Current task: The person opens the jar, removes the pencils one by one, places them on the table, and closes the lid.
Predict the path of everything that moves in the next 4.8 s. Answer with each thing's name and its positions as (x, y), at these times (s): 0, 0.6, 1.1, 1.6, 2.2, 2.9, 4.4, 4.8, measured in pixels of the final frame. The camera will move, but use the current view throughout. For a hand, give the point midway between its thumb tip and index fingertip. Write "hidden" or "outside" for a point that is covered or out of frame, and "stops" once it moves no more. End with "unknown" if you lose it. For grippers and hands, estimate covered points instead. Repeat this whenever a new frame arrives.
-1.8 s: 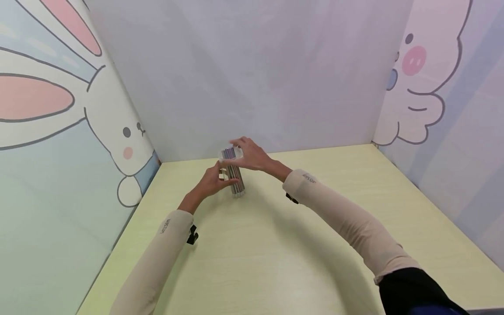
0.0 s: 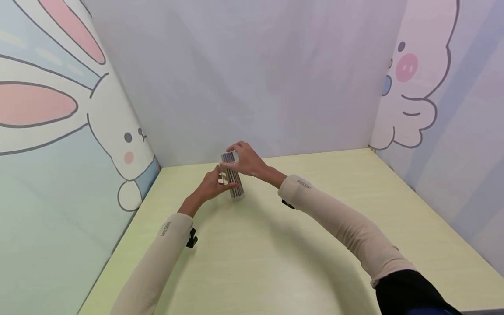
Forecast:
clear plastic jar lid: (228, 157) (228, 158) (228, 158) (229, 158) (246, 151) (256, 175) (254, 191) (254, 193)
right hand: (223, 158) (222, 158) (221, 158) (223, 157) (242, 149) (253, 176) (252, 193) (250, 179)

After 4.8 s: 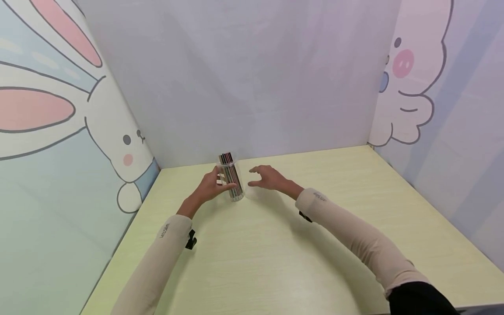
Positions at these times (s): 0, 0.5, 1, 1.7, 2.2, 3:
black pencil: hidden hidden hidden hidden (230, 175) (229, 164)
right hand: (249, 178) (241, 156) (229, 149) (226, 154) (225, 156) (223, 144)

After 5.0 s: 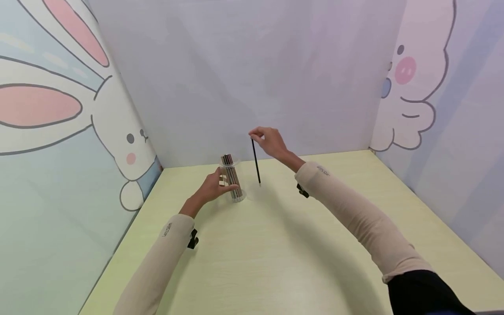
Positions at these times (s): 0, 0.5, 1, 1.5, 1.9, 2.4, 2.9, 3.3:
black pencil: (256, 162) (265, 180) (266, 187) (266, 193) stops
right hand: (250, 134) (259, 153) (263, 161) (263, 171) (264, 174) (265, 175) (265, 175) (263, 171)

